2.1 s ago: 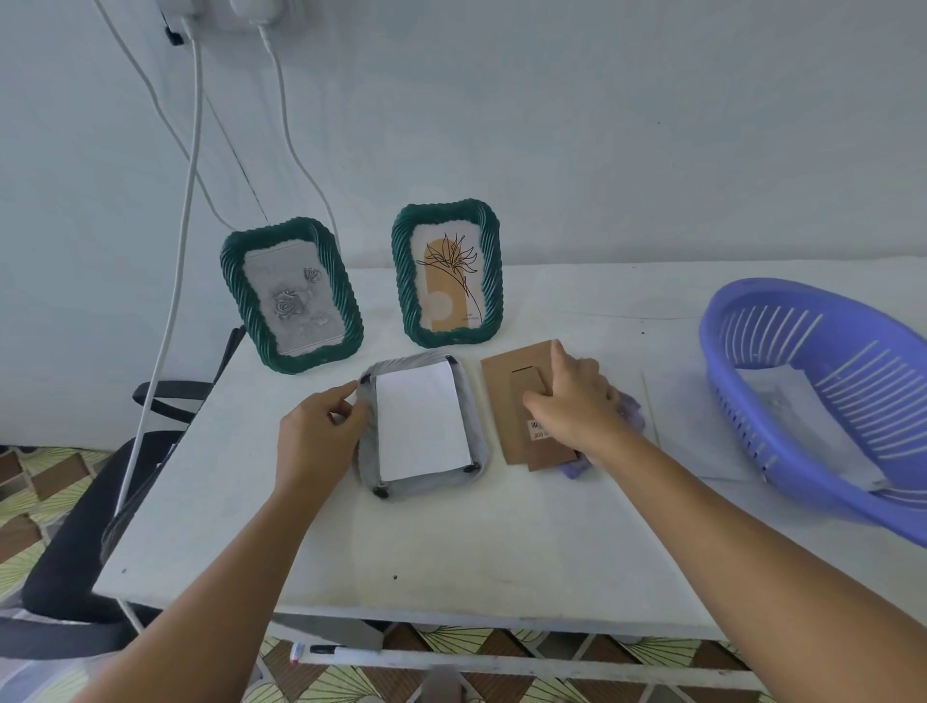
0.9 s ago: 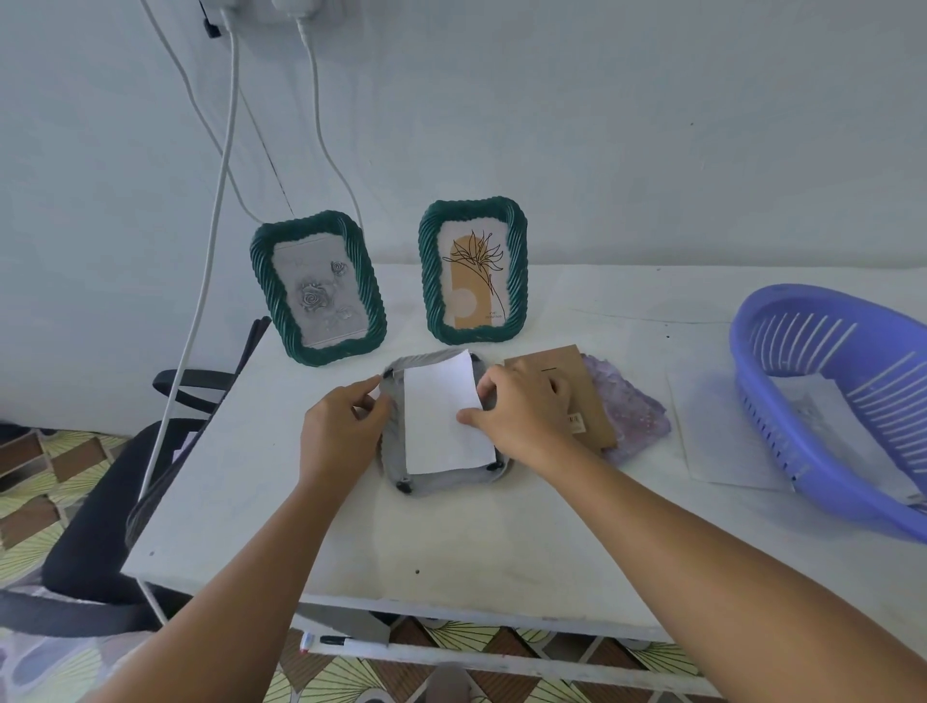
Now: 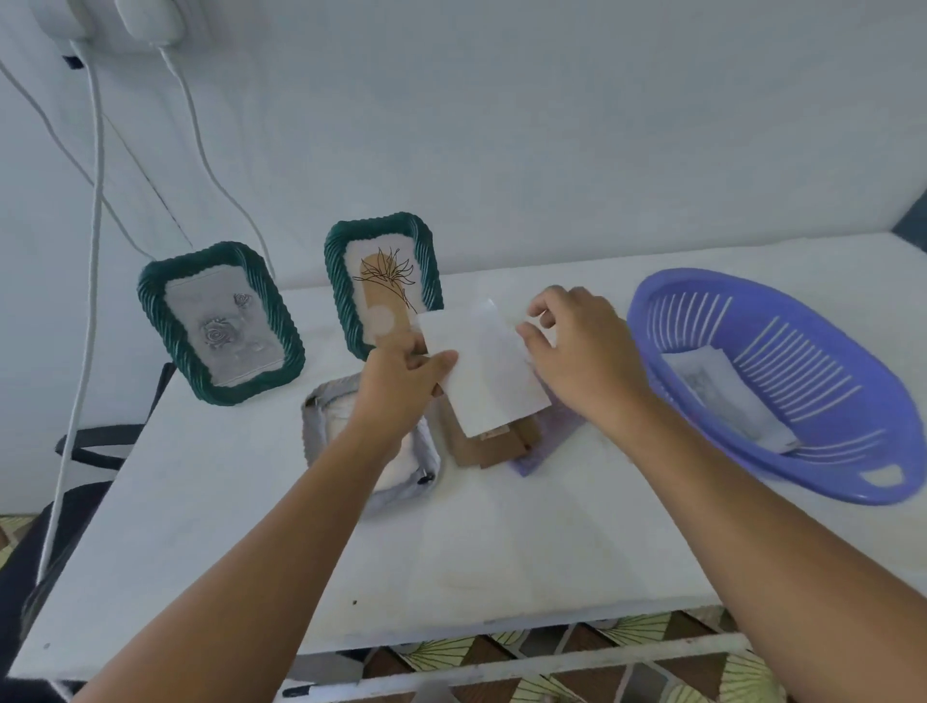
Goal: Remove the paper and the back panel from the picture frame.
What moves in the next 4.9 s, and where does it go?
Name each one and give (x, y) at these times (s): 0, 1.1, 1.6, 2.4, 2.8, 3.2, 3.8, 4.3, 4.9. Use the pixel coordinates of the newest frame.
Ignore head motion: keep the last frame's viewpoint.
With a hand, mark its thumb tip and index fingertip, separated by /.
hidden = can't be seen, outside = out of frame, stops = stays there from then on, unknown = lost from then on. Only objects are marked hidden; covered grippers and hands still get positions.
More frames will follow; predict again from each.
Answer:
white paper sheet: (484, 368) (632, 408) (618, 409) stops
white paper with faint print: (729, 399) hidden (720, 395) (715, 380) (713, 303) (559, 296) (382, 389) (341, 435) (339, 441)
left hand: (447, 356)/(447, 354) (604, 374)/(590, 378) (657, 327)/(621, 300) (656, 327)/(618, 299) (644, 265)/(631, 283) (517, 273)/(511, 299) (357, 373)/(348, 375) (336, 415)/(315, 397) (341, 430)/(319, 398)
right hand: (523, 321)/(536, 313) (620, 343)/(648, 326) (694, 381)/(719, 350) (734, 342)/(736, 347) (718, 279)/(723, 285) (522, 301)/(543, 295) (403, 367)/(417, 326) (375, 423)/(385, 370) (378, 424)/(387, 371)

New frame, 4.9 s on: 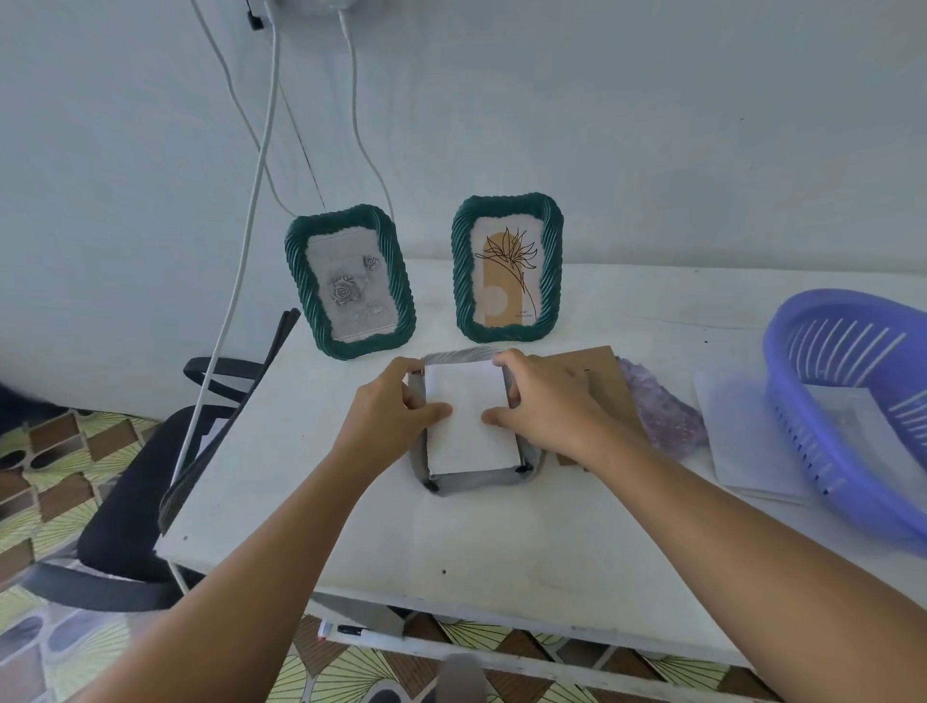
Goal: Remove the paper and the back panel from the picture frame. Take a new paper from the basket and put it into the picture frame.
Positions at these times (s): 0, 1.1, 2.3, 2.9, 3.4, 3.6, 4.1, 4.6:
brown cardboard back panel: (597, 396) (597, 396) (586, 377) (467, 398) (477, 409) (476, 415) stops
white paper with faint print: (471, 416) (481, 418) (496, 448) (496, 448) hidden hidden hidden hidden
left hand: (446, 403)/(429, 369) (446, 401)/(438, 376) (416, 359)/(402, 346) (423, 377)/(414, 350) (437, 390)/(422, 364) (439, 399)/(423, 372) (440, 404)/(425, 382) (439, 401)/(425, 380)
right hand: (482, 404)/(497, 353) (486, 406)/(494, 368) (535, 341)/(579, 299) (495, 361)/(497, 334) (495, 387)/(496, 357) (496, 396)/(498, 364) (489, 408)/(523, 417) (485, 408)/(498, 383)

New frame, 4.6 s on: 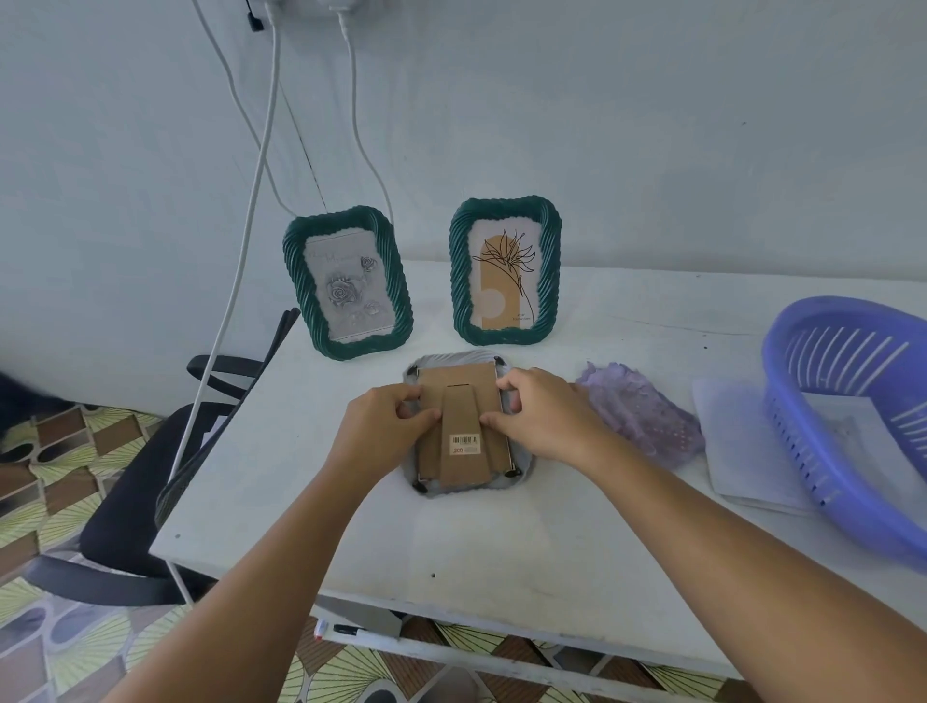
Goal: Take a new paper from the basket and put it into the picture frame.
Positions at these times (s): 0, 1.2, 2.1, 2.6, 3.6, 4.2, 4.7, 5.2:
left hand: (434, 403)/(421, 382) (428, 386)/(414, 363) (431, 389)/(411, 365) (430, 387)/(413, 362) (430, 389)/(415, 368) (427, 489)/(420, 473) (428, 479)/(424, 482) (430, 433)/(431, 414)
right hand: (480, 411)/(494, 386) (490, 387)/(493, 365) (487, 388)/(496, 357) (487, 387)/(499, 359) (459, 406)/(461, 370) (444, 436)/(448, 397) stops

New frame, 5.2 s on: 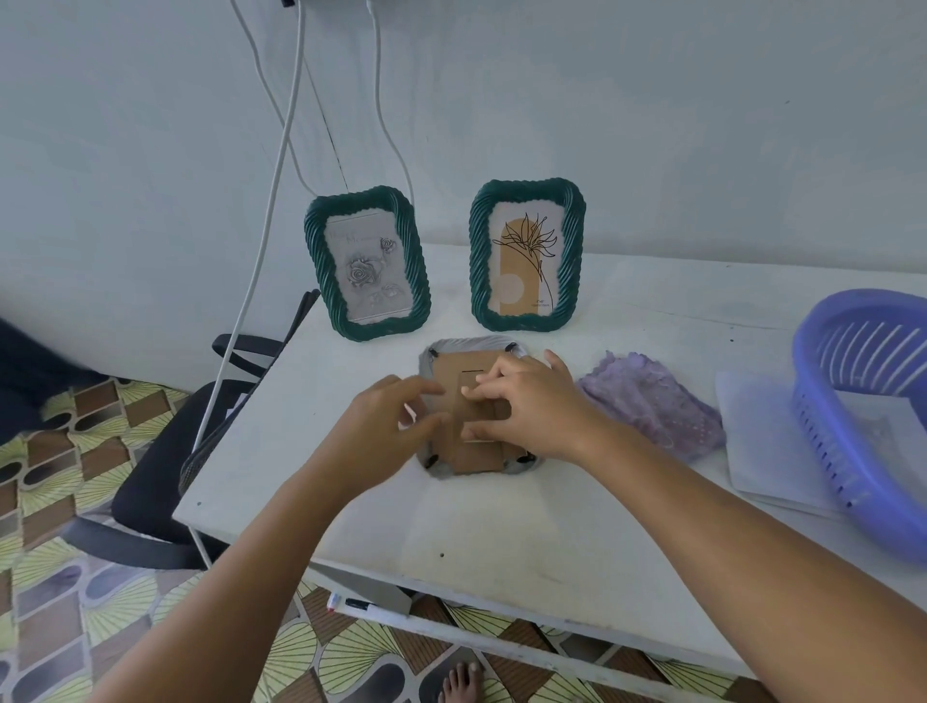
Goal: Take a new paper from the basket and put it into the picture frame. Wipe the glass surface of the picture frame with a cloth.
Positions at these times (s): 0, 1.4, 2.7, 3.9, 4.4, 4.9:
gray picture frame: (477, 409) (482, 407) (459, 363) (492, 393) (496, 409) (497, 410)
brown cardboard back panel: (471, 412) (479, 410) (450, 411) hidden hidden hidden
purple cloth: (650, 410) (650, 410) (650, 410) (650, 410) (650, 410) (657, 428)
left hand: (443, 415)/(445, 396) (466, 415)/(453, 370) (465, 310)/(468, 318) (444, 360)/(430, 319) (446, 380)/(437, 349) (447, 384)/(436, 355)
right hand: (458, 424)/(462, 384) (507, 416)/(505, 399) (491, 323)/(482, 293) (526, 361)/(538, 317) (574, 364)/(578, 340) (589, 398)/(599, 396)

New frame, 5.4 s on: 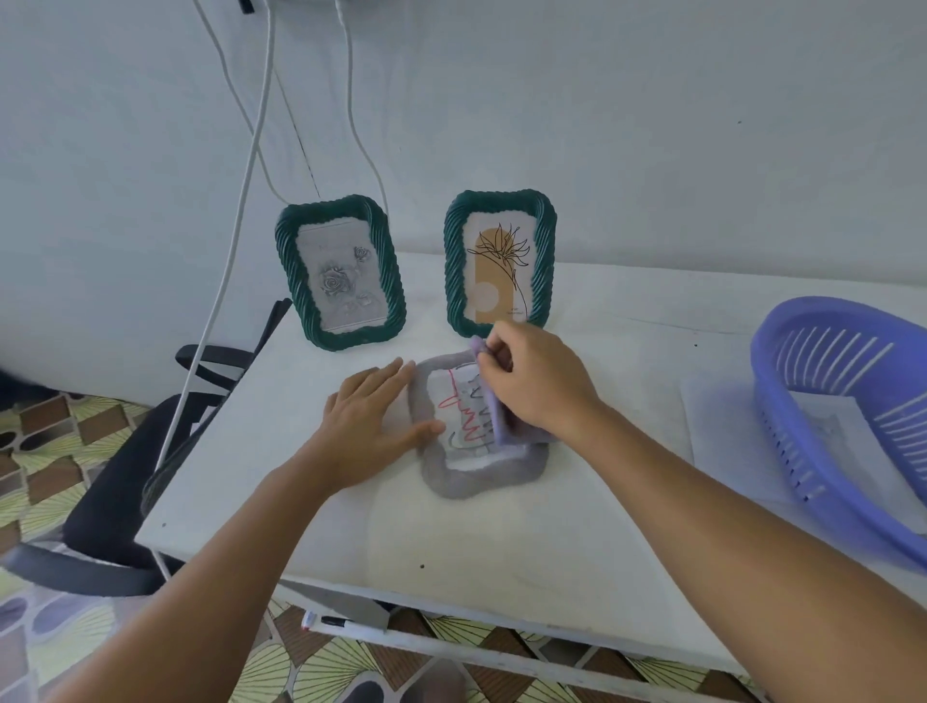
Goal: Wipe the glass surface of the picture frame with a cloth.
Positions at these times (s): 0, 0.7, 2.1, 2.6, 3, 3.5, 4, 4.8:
purple cloth: (503, 403) (451, 384) (470, 399) (463, 390) (462, 388) (452, 400) (463, 404) (466, 402)
left hand: (437, 418)/(411, 359) (442, 465)/(423, 367) stops
right hand: (480, 347)/(497, 359) (459, 381)/(452, 373) (469, 392)/(466, 393) (466, 370)/(462, 372) (462, 369)/(458, 370) (441, 392)/(438, 397) (459, 401)/(454, 407) (463, 402)/(458, 403)

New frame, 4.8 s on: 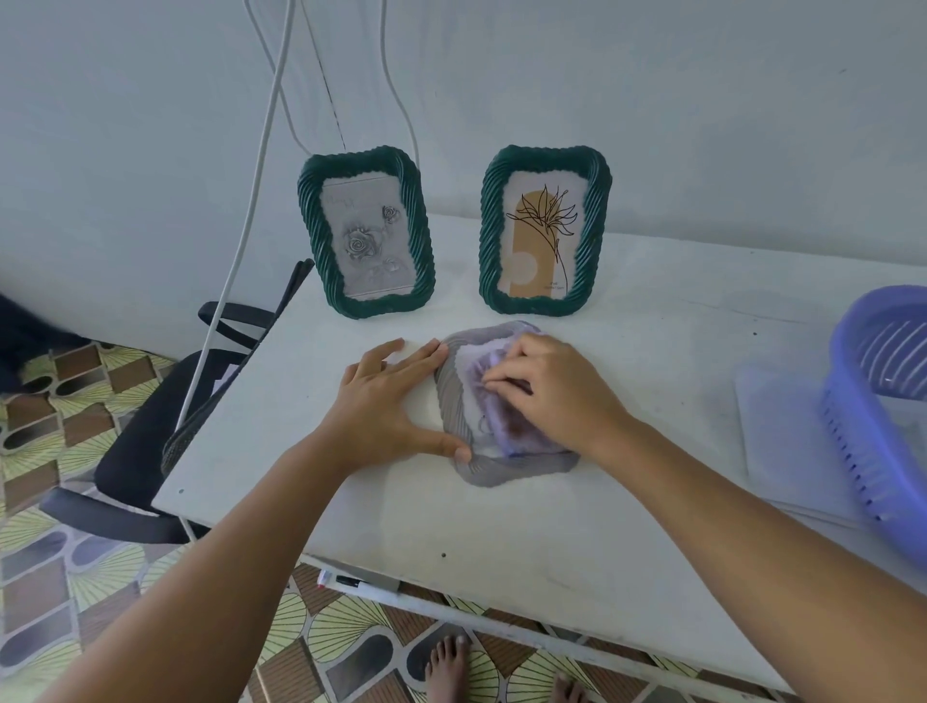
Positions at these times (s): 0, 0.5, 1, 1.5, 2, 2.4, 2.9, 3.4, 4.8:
purple cloth: (514, 397) (533, 382) (532, 376) (516, 376) (517, 380) (517, 379) (528, 392) (542, 392) (513, 421)
right hand: (493, 383)/(487, 383) (520, 358)/(520, 358) (522, 337)/(522, 342) (515, 336)/(512, 346) (509, 351)/(505, 356) (509, 345)/(504, 352) (516, 370)/(509, 375) (528, 373)/(519, 373) (488, 406)/(481, 414)

